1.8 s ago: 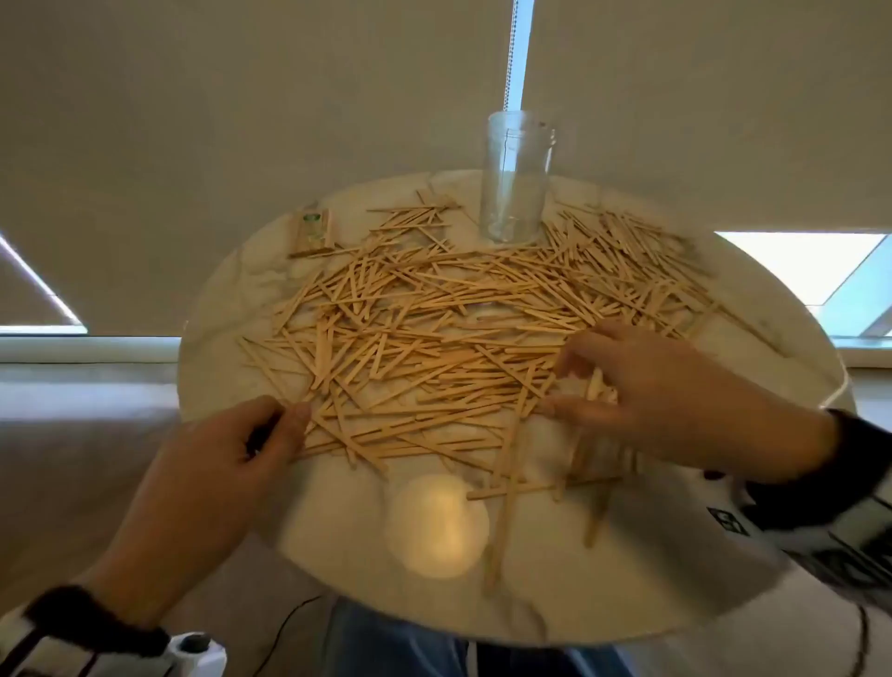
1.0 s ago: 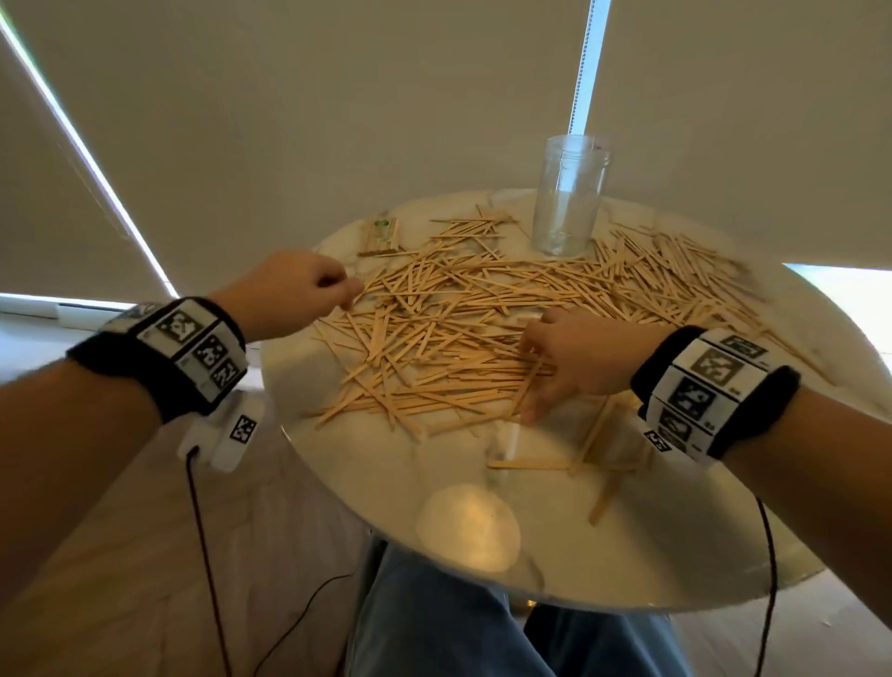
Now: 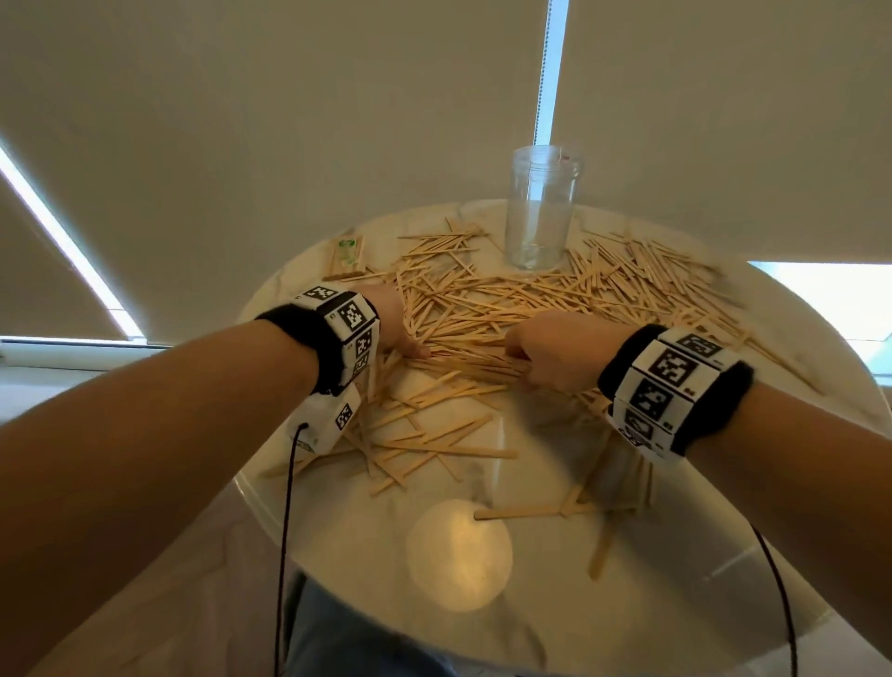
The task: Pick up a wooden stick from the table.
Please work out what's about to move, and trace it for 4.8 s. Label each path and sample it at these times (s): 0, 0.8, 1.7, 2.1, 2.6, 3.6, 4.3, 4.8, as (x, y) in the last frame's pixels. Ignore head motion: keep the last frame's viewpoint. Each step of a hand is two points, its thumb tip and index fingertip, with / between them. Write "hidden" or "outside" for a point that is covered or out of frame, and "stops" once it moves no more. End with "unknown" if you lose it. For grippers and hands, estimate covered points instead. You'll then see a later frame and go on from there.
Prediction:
bundle of wooden sticks: (471, 357) (510, 293) (473, 262) (466, 283) (459, 268) (420, 264) (428, 256) (436, 201)
left hand: (433, 349)/(383, 337) (402, 317)/(391, 327) (480, 244)/(482, 296) (464, 270)/(470, 293) (472, 251)/(467, 269) (442, 232)/(444, 252) (448, 220)/(447, 236) (462, 167)/(454, 181)
right hand: (530, 365)/(525, 366) (559, 309)/(563, 312) (468, 295)/(474, 306) (471, 293)/(487, 271) (467, 282)/(474, 287) (428, 349)/(467, 321) (423, 357)/(438, 366) (415, 297)/(420, 313)

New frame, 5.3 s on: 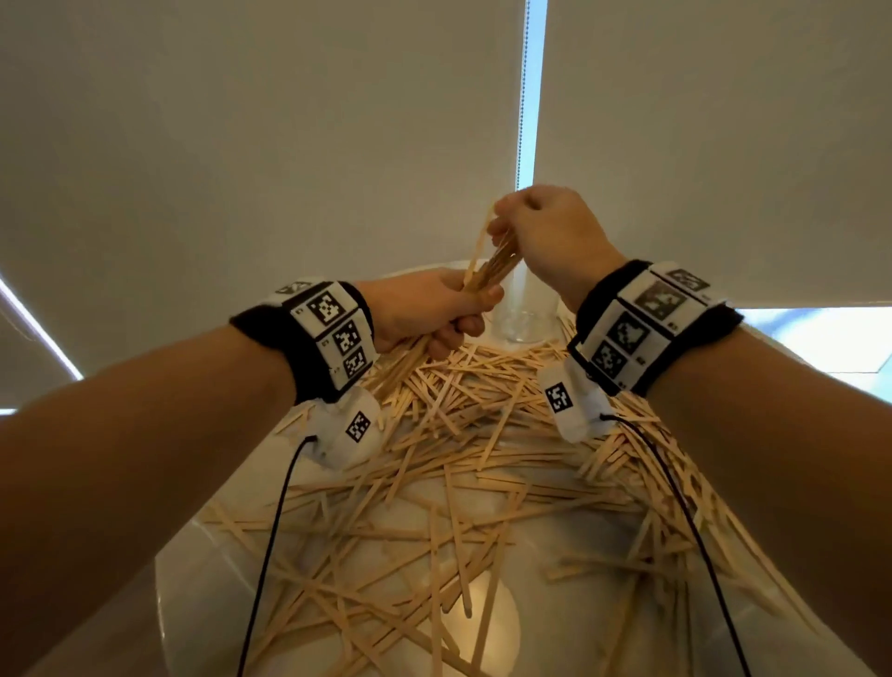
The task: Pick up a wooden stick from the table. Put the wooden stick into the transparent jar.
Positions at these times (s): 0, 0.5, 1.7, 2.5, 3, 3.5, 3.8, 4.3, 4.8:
bundle of wooden sticks: (467, 290) (464, 329) (450, 286) (494, 325) (476, 305) (543, 198) (533, 222) (529, 296) (529, 296)
left hand: (500, 293)/(488, 304) (521, 313)/(520, 319) (455, 250)/(467, 262) (506, 272)/(489, 313) (455, 259)/(460, 297) (474, 248)/(466, 269) (539, 251)/(487, 209) (542, 272)/(503, 238) (430, 403)/(400, 397)
right hand: (507, 196)/(498, 211) (480, 256)/(474, 295) (442, 322)/(449, 333) (480, 347)/(506, 351) (452, 311)/(500, 332) (532, 186)/(591, 207) (525, 230)/(570, 210) (524, 217)/(537, 217) (481, 414)/(520, 410)

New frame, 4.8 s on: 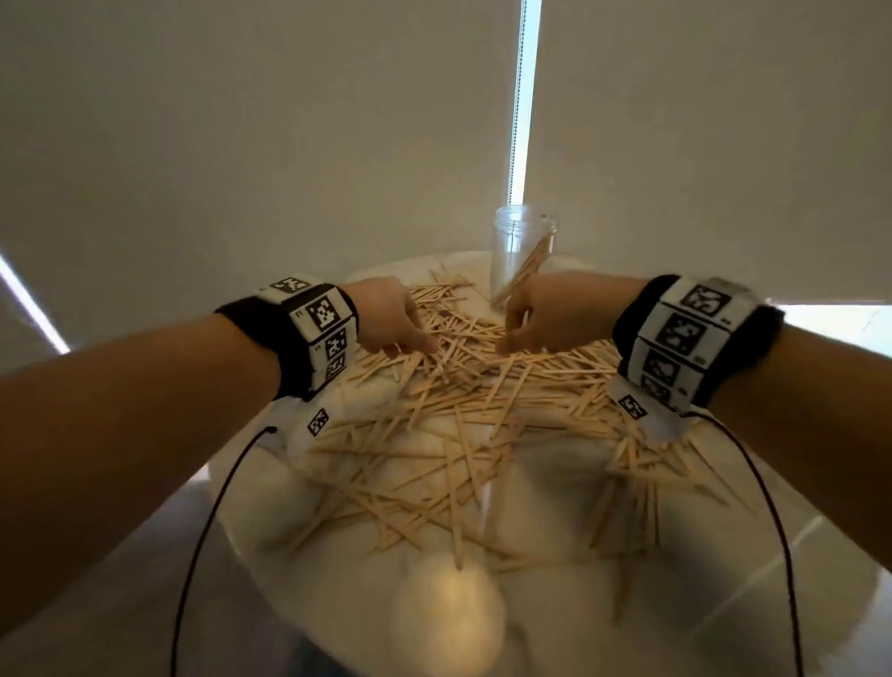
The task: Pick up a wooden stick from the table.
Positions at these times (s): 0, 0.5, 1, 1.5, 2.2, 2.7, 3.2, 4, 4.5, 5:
bundle of wooden sticks: hidden (414, 462) (458, 414) (472, 404) (471, 373) (474, 328) (488, 296) (479, 280) (501, 290) (431, 265)
left hand: (445, 345)/(418, 343) (390, 473)/(340, 439) (437, 453)/(415, 405) (432, 429)/(423, 411) (395, 373)/(409, 375) (415, 345)/(406, 355) (488, 277)/(489, 305) (499, 277)/(503, 286) (538, 284)/(518, 315) (446, 219)/(445, 243)
right hand: (490, 347)/(520, 348) (464, 517)/(477, 462) (496, 428)/(532, 421) (511, 422)/(524, 398) (533, 396)/(524, 388) (542, 355)/(545, 371) (491, 304)/(485, 326) (509, 200)/(540, 171) (509, 178)/(494, 226) (446, 378)/(470, 345)

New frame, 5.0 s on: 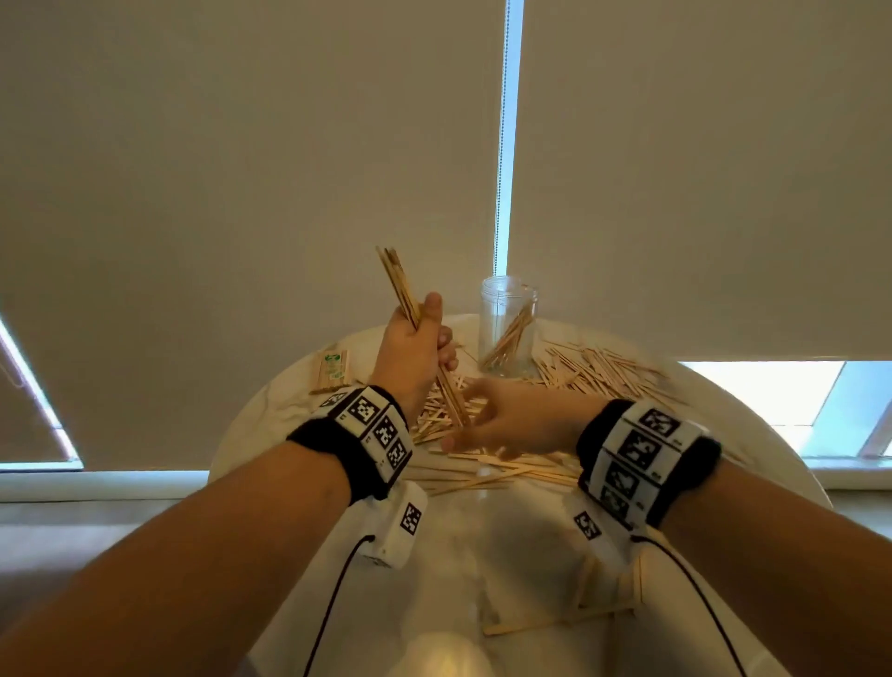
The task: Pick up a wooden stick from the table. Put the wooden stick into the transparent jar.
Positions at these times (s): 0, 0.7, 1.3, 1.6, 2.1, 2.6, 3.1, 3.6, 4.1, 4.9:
bundle of wooden sticks: (424, 335) (451, 347) (487, 394) (484, 389) (486, 368) (484, 376) (483, 369) (543, 270) (511, 325) (510, 337)
left hand: (437, 296)/(436, 316) (474, 345)/(470, 366) (519, 422)/(491, 380) (517, 429)/(504, 372) (446, 307)/(460, 341) (486, 349)/(473, 368) (465, 321)/(476, 358) (479, 283)/(467, 296) (523, 313)/(487, 285) (547, 454)/(515, 453)
right hand: (439, 439)/(459, 407) (506, 283)/(504, 297) (485, 362)/(516, 382) (486, 373)/(495, 374) (535, 345)/(551, 374) (496, 333)/(516, 383) (495, 330)/(521, 378) (566, 233)/(587, 262) (495, 278)/(513, 277) (547, 398)/(579, 416)

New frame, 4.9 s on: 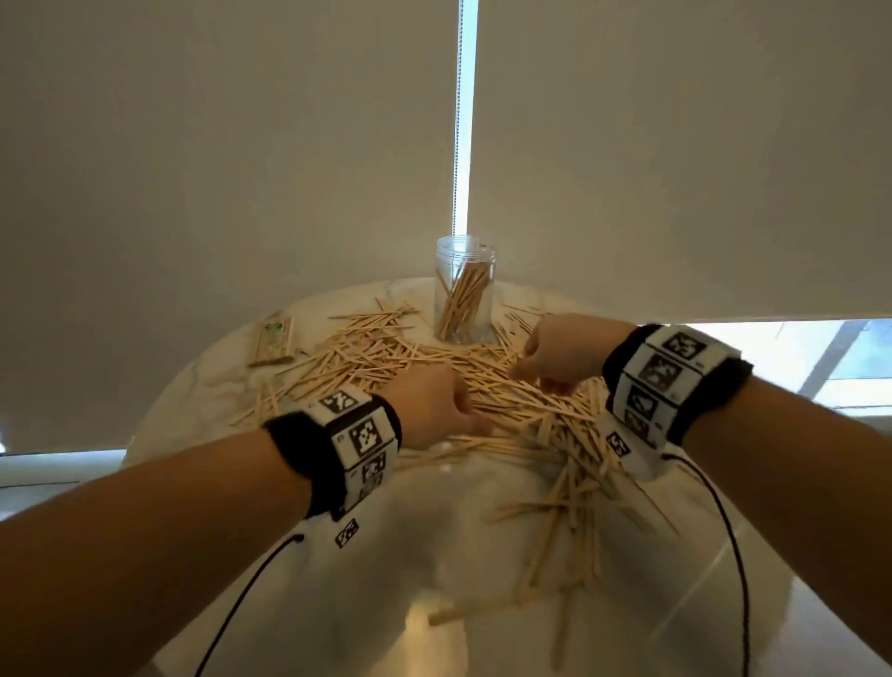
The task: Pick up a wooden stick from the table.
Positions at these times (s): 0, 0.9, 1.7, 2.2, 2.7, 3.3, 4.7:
bundle of wooden sticks: hidden (535, 485) (500, 472) (454, 418) (497, 417) (439, 379) (454, 384)
left hand: (502, 429)/(469, 428) (518, 499)/(504, 482) (456, 431)/(423, 442) (469, 382)/(477, 416) (501, 364)/(486, 409) (447, 345)/(463, 376) (491, 327)/(483, 364)
right hand: (503, 368)/(537, 386) (516, 472)/(551, 478) (537, 489)/(540, 488) (551, 473)/(547, 474) (494, 436)/(493, 439) (438, 418)/(463, 396) (455, 260)/(465, 240)

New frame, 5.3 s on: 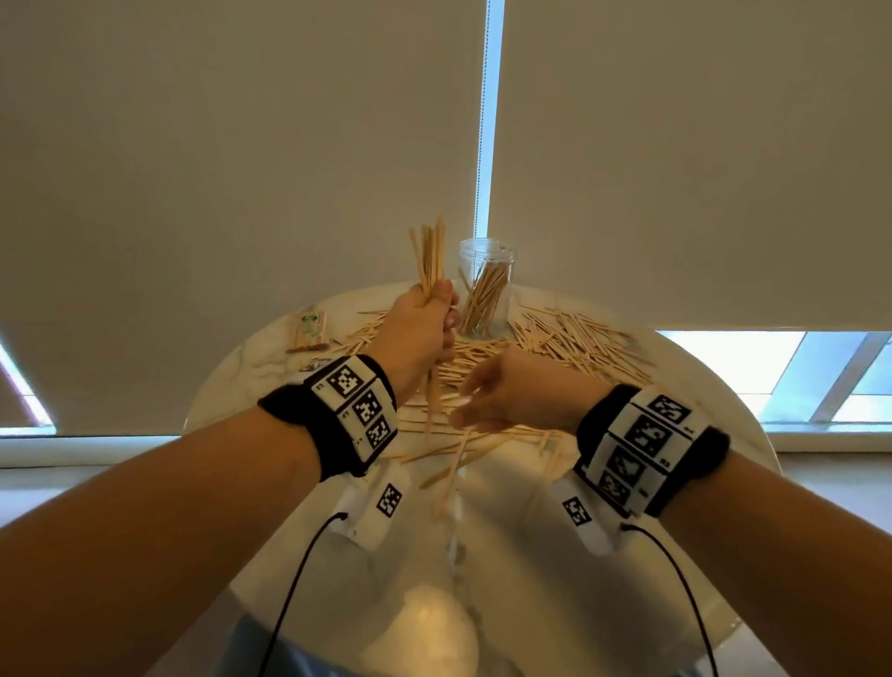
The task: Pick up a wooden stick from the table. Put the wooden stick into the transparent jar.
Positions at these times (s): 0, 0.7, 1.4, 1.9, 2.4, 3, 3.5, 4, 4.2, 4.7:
bundle of wooden sticks: (432, 314) (443, 416) (452, 370) (467, 354) (448, 327) (478, 377) (488, 353) (479, 343) (465, 322) (506, 226)
left hand: (447, 280)/(458, 305) (451, 450)/(440, 432) (464, 381)/(462, 387) (477, 337)/(489, 340) (462, 311)/(475, 325) (516, 401)/(500, 396) (475, 299)/(457, 307) (465, 293)/(470, 334) (470, 275)/(468, 315) (481, 257)/(451, 233)
right hand: (448, 417)/(460, 409) (545, 466)/(554, 482) (537, 398)/(534, 406) (481, 332)/(484, 347) (462, 413)/(457, 419) (482, 358)/(499, 371) (520, 325)/(545, 365) (493, 310)/(509, 370) (481, 304)/(482, 327) (503, 214)/(527, 218)

